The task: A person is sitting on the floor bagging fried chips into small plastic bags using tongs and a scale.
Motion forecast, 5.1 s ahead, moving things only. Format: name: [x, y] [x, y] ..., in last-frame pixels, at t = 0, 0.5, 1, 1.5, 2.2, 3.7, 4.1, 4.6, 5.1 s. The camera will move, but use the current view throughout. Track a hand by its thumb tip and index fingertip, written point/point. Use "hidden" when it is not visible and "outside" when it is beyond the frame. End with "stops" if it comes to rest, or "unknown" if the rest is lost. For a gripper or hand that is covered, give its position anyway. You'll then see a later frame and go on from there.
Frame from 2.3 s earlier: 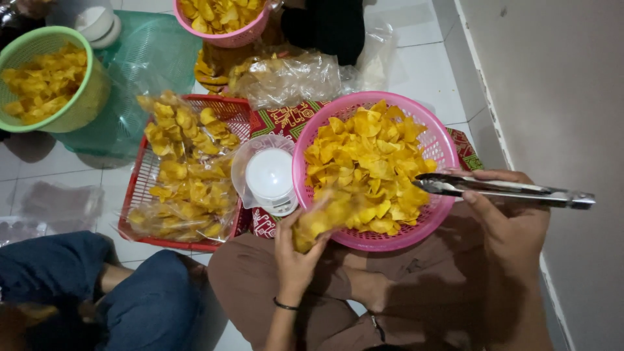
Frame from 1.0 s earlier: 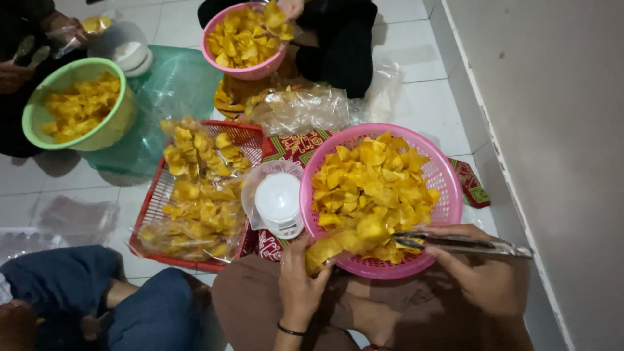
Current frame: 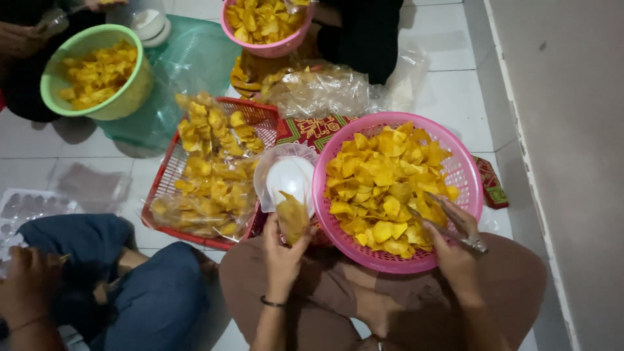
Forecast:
small plastic bag of chips: [292, 216] [295, 163] [299, 171] stops
left hand: [310, 234]/[283, 212] [299, 182]/[273, 171] [298, 203]/[276, 184] [325, 255]/[305, 227] [323, 246]/[296, 221] [349, 261]/[310, 230] [331, 253]/[311, 231] [331, 272]/[315, 253] [299, 218]/[286, 203]

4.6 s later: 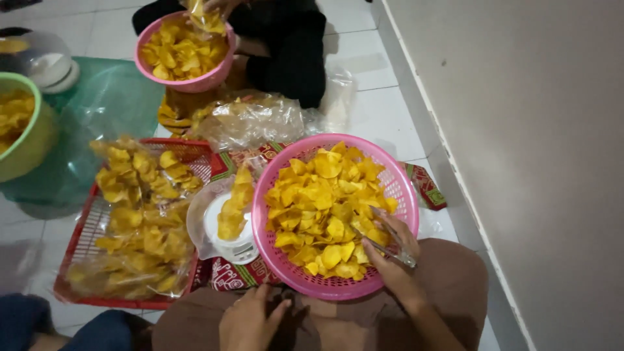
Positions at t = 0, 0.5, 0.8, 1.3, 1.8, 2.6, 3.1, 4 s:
metal tongs: [385, 240] [383, 242] [385, 238] [391, 234] [413, 234] [380, 169] [436, 182] [398, 233]
small plastic bag of chips: [236, 202] [236, 202] [236, 203] [241, 194] [171, 210] [307, 219] [324, 219] [321, 222]
left hand: [286, 305]/[268, 287] [239, 256]/[223, 243] [236, 242]/[219, 225] [251, 224]/[221, 207] [217, 229]/[189, 217] [323, 251]/[295, 231] [322, 248]/[295, 224] [322, 243]/[290, 230]
right hand: [365, 242]/[382, 212] [360, 244]/[378, 215] [363, 239]/[380, 211] [362, 240]/[384, 208] [384, 240]/[406, 209] [362, 176]/[373, 164] [403, 176]/[413, 168] [366, 230]/[378, 210]

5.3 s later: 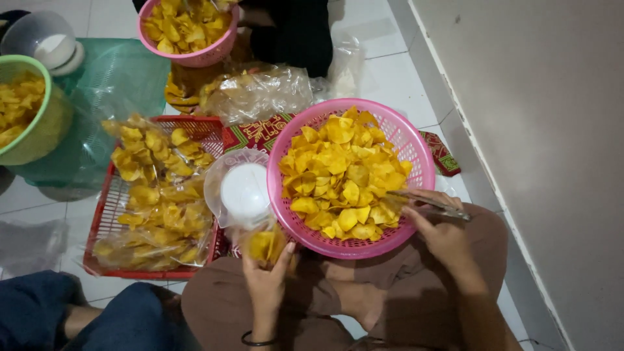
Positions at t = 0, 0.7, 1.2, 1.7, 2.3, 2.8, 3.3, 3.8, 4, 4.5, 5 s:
metal tongs: [430, 204] [481, 208] [481, 243] [432, 242] [446, 209] [334, 213] [439, 220] [401, 255] [392, 261] [475, 232] [403, 206]
small plastic bag of chips: [263, 244] [312, 219] [327, 210] [330, 227] [306, 206] [283, 231] [302, 219] [318, 216] [321, 216] [299, 214] [203, 215]
left hand: [292, 248]/[265, 225] [307, 245]/[286, 219] [301, 236]/[292, 206] [313, 247]/[304, 217] [307, 226]/[284, 205] [286, 251]/[265, 230] [290, 249]/[272, 222] [306, 237]/[282, 211] [310, 238]/[290, 209] [308, 230]/[283, 216] [213, 207]/[210, 202]
right hand: [404, 214]/[409, 194] [451, 209]/[458, 191] [445, 235]/[428, 221] [418, 240]/[378, 218] [410, 226]/[409, 191] [329, 221]/[320, 201] [409, 219]/[400, 200] [395, 255]/[374, 221] [389, 256]/[361, 227] [431, 231]/[441, 185] [384, 216]/[392, 186]

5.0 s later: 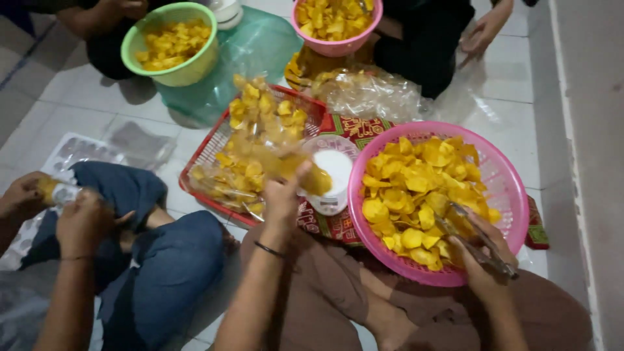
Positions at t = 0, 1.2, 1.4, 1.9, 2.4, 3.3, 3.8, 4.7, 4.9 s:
metal tongs: [478, 240] [466, 238] [465, 238] [462, 279] [430, 274] hidden hidden [524, 190] [543, 188]
small plastic bag of chips: [293, 171] [252, 161] [256, 172] [251, 159] stops
left hand: [306, 166]/[300, 162] [242, 159]/[230, 145] [245, 188]/[246, 170] [406, 298]/[371, 205] [440, 293]/[408, 228] [434, 249]/[423, 214] [433, 250]/[421, 213] [426, 249]/[415, 213] [426, 248]/[414, 214]
right hand: [452, 243]/[473, 216] [443, 236]/[464, 211] [444, 235]/[464, 210] [416, 310]/[447, 250] [423, 304]/[417, 253] [498, 207]/[502, 212] [497, 204]/[510, 210] [518, 206]/[523, 202] [535, 201]/[534, 199]

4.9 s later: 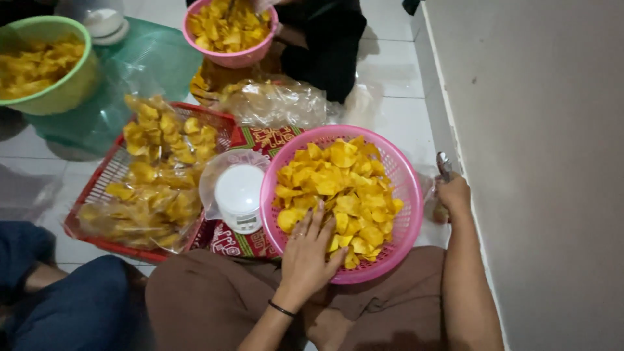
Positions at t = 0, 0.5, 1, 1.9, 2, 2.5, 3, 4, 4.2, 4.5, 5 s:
metal tongs: [445, 170] [460, 183] [461, 198] [435, 190] [439, 194] [430, 200] [429, 209] [427, 220] [433, 221] [434, 236] [395, 257]
empty clear plastic bag: [434, 200] [459, 222] [454, 206] [432, 210] [445, 210] [371, 243] [334, 258] [341, 254] [342, 258] [329, 251] [323, 210]
left hand: [346, 249]/[331, 217] [359, 248]/[341, 210] [477, 221]/[441, 205] [433, 221]/[429, 213] [462, 216]/[467, 215] [370, 273]/[381, 262] [288, 278]/[318, 258] [276, 261]/[288, 256] [277, 261]/[288, 258] [258, 245]/[265, 234] [332, 229]/[340, 215]
right hand: [440, 182]/[440, 180] [452, 193]/[456, 200] [442, 188]/[446, 194] [447, 182]/[428, 190] [449, 187]/[427, 195] [437, 180]/[428, 186] [416, 222]/[419, 206] [406, 234]/[408, 229] [416, 237]/[417, 234] [404, 246]/[400, 235] [367, 257]/[376, 243]

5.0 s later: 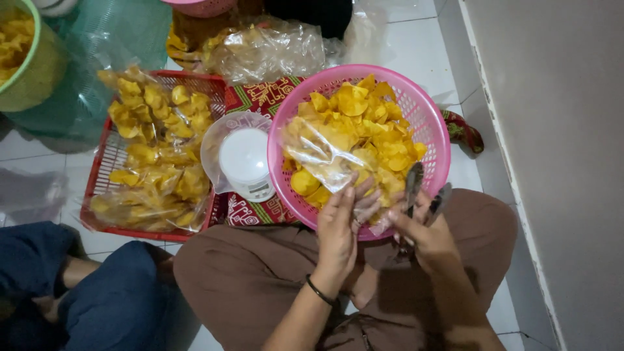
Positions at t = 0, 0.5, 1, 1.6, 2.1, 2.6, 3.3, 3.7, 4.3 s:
metal tongs: [419, 210] [401, 231] [399, 218] [402, 225] [410, 225] [429, 217] [400, 204] [384, 232] [370, 229]
empty clear plastic bag: [336, 171] [340, 179] [341, 168] [336, 189] [337, 180] [336, 180] [357, 180] [363, 197] [347, 203]
left hand: [349, 190]/[355, 173] [349, 194]/[352, 171] [377, 220]/[372, 196] [334, 192]/[339, 187] [327, 183]/[333, 175] [329, 183]/[332, 176] [380, 215]/[378, 200] [346, 206]/[345, 182] [355, 206]/[350, 185]
right hand: [390, 214]/[397, 198] [402, 250]/[404, 227] [394, 231]/[396, 212] [405, 247]/[400, 217] [427, 256]/[414, 231] [436, 244]/[437, 235] [406, 232]/[414, 184] [420, 251]/[396, 214] [386, 248]/[391, 237]

